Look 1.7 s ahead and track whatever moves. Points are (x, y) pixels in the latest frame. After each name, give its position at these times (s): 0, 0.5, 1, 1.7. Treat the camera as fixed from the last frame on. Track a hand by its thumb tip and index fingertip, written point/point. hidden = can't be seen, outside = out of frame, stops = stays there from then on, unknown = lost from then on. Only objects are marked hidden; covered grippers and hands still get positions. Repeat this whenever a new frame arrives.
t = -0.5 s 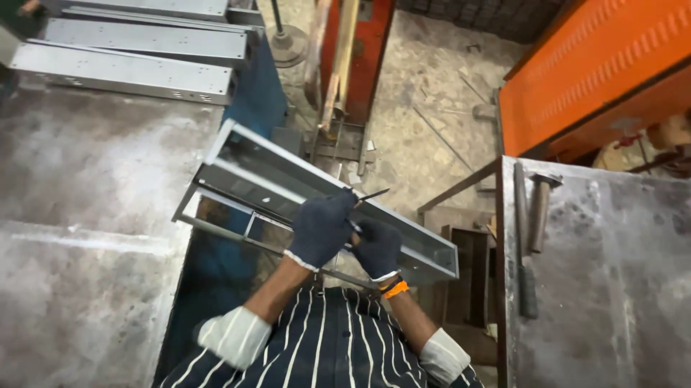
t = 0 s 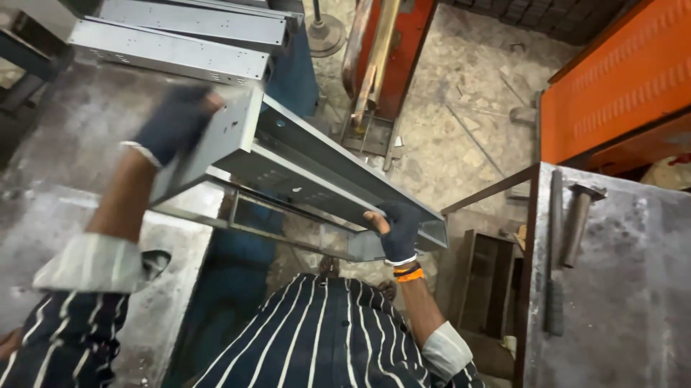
long gray sheet-metal housing: (302, 178) (253, 224) (280, 192) (305, 161)
small flat metal strip: (337, 173) (283, 159) (312, 126) (330, 86)
left hand: (218, 97)/(227, 109) (266, 160)/(267, 181) (292, 126)/(292, 151) (309, 89)/(311, 112)
right hand: (368, 213)/(373, 214) (332, 224)/(339, 200) (315, 195)/(371, 140) (341, 159)/(389, 110)

